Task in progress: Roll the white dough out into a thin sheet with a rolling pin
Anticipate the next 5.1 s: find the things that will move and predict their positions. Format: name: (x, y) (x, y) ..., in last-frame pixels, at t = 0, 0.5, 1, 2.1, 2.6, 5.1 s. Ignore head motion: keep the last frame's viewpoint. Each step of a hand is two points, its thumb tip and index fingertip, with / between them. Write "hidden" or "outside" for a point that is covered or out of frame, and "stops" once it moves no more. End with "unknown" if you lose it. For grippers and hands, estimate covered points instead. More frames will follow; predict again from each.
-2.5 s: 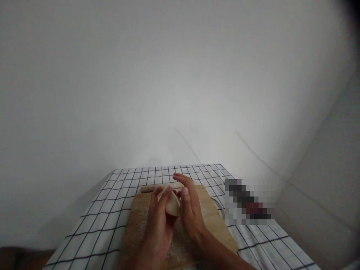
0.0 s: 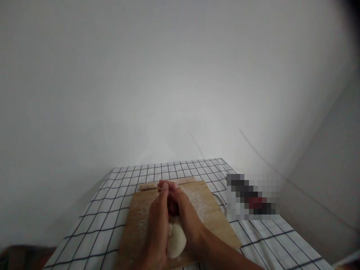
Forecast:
white dough: (175, 240) (179, 259) (176, 236) (162, 203) (171, 190) (166, 203)
right hand: (175, 182)/(158, 186) (163, 210)/(150, 228) (178, 181)/(162, 178) (161, 199)/(158, 190) (175, 183)/(170, 178) (157, 227)/(158, 191)

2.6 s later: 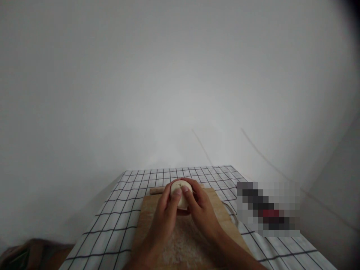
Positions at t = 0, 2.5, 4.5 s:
white dough: (181, 194) (177, 207) (179, 204)
left hand: (181, 187)/(182, 182) (173, 188)/(178, 185) (176, 185)/(188, 192)
right hand: (185, 187)/(180, 182) (168, 229)/(169, 194) (170, 215)/(171, 186)

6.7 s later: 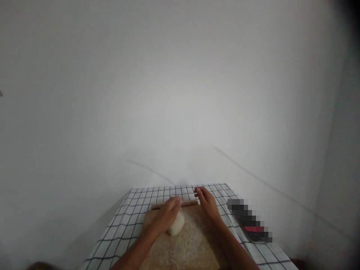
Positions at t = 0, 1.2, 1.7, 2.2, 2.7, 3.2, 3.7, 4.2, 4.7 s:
white dough: hidden (183, 223) (181, 224) (184, 226) (188, 229) (186, 229) (184, 228) (183, 228) (185, 224)
right hand: (198, 189)/(195, 192) (198, 200)/(195, 198) (188, 193)/(185, 197) unknown

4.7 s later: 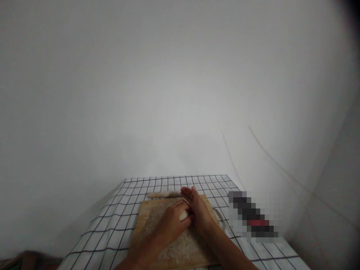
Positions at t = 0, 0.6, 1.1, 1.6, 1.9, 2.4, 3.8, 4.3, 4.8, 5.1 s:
wooden rolling pin: (172, 194) (172, 194) (172, 194) (172, 194) (172, 194) (170, 194) (176, 211) (178, 215) (178, 220) (178, 223)
left hand: (192, 220)/(195, 213) (178, 234)/(179, 207) (173, 227)/(181, 214) (182, 231)/(179, 199) (189, 224)/(190, 213) (180, 233)/(185, 207) (161, 198)/(165, 198) (163, 203)/(167, 203) (163, 209)/(167, 203) (162, 213)/(167, 205)
right hand: (192, 187)/(183, 190) (193, 193)/(181, 193) (186, 197)/(179, 196) (191, 189)/(186, 186) (197, 184)/(193, 183) (177, 193)/(182, 192) (188, 199)/(196, 211) (187, 199)/(190, 206) (190, 206)/(196, 216) (191, 208)/(199, 223)

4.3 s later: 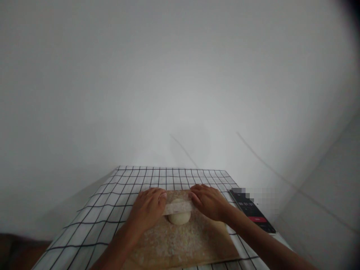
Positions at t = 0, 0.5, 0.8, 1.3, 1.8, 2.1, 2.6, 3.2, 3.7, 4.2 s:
wooden rolling pin: (178, 208) (178, 214) (179, 218) (180, 224) (182, 237) (183, 250) (180, 246) (181, 213) (181, 209) (185, 217)
left hand: (163, 195)/(166, 195) (163, 201)/(166, 195) (162, 206)/(167, 198) (163, 212)/(167, 200) (165, 230)/(167, 215) (164, 235)/(166, 220) (179, 209)/(185, 198) (172, 200)/(172, 202) (170, 199)/(171, 190) (175, 206)/(171, 193)
right hand: (190, 193)/(191, 199) (192, 199)/(197, 210) (194, 202)/(200, 217) (196, 208)/(199, 218) (198, 226)/(201, 229) (199, 231)/(205, 237) (199, 229)/(205, 234) (191, 195)/(200, 207) (189, 193)/(189, 197) (194, 202)/(192, 206)

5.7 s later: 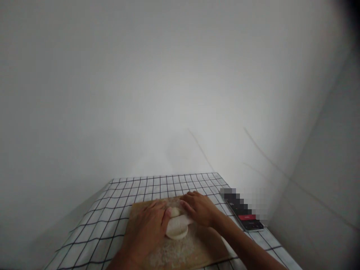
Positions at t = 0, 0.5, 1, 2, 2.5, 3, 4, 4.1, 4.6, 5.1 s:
white dough: (177, 224) (180, 223) (180, 221) (182, 223) (182, 220) (180, 227) (182, 220) (182, 219) (181, 225) (183, 220)
wooden rolling pin: (177, 223) (182, 226) (184, 239) (183, 222) (187, 238) (179, 220) (186, 234) (186, 238) (175, 209) (182, 220)
left hand: (169, 209)/(172, 210) (169, 222)/(171, 203) (175, 239)/(177, 210) (173, 215)/(173, 205) (180, 232)/(176, 209) (175, 207)/(176, 217) (178, 228)/(177, 209) (180, 233)/(176, 210) (167, 212)/(170, 212) (170, 213)/(173, 200)
right hand: (182, 202)/(181, 205) (189, 209)/(182, 200) (196, 227)/(188, 218) (187, 204)/(183, 197) (197, 225)/(191, 218) (181, 196)/(184, 201) (197, 222)/(191, 217) (198, 228)/(192, 219) (181, 197)/(184, 203) (189, 203)/(182, 198)

